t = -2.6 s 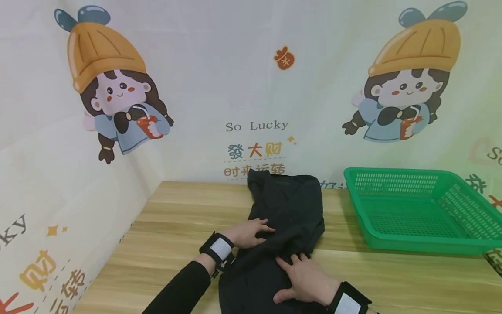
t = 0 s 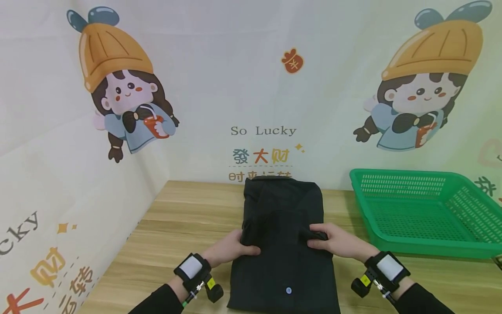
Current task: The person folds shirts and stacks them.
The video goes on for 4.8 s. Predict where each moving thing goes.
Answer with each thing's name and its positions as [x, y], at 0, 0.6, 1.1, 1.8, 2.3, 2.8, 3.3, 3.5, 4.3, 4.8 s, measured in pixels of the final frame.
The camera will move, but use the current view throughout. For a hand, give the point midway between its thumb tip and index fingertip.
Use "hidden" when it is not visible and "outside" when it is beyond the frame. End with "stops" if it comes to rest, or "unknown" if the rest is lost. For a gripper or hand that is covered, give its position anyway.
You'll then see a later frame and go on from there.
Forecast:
left hand: [256, 238] [255, 241] [246, 241] [243, 222] [263, 263] [259, 280] [259, 280] [255, 278] [247, 271] [244, 271]
right hand: [294, 235] [290, 235] [294, 232] [297, 216] [288, 262] [289, 283] [289, 279] [292, 277] [295, 278] [300, 273]

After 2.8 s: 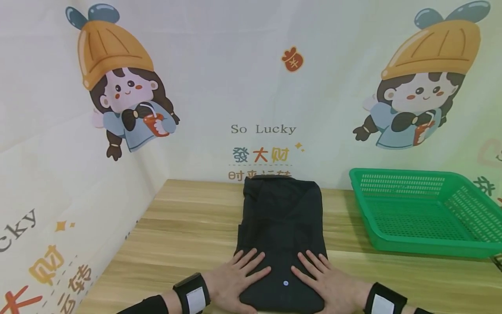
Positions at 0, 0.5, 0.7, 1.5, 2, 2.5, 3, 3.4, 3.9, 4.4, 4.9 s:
left hand: [258, 279] [258, 279] [254, 277] [246, 270] [243, 269] [245, 237] [251, 208] [251, 202] [248, 200] [244, 205] [247, 201]
right hand: [288, 282] [289, 278] [291, 275] [294, 276] [299, 271] [307, 239] [300, 208] [298, 201] [295, 201] [296, 205] [295, 200]

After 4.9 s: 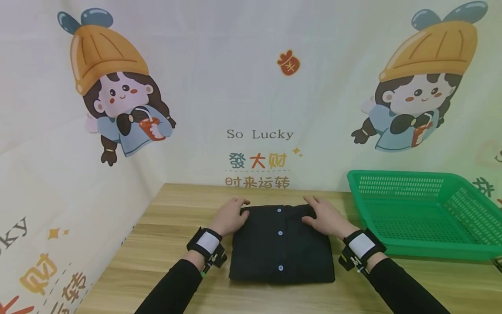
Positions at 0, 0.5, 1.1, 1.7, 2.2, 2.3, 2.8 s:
black button-up shirt: [282, 245] [282, 245] [280, 246] [261, 243] [259, 244] [258, 244] hidden
left hand: [244, 204] [267, 233] [269, 246] [254, 234] [266, 236] [265, 235] unknown
right hand: [293, 203] [285, 229] [285, 247] [265, 246] [282, 236] [283, 236] unknown

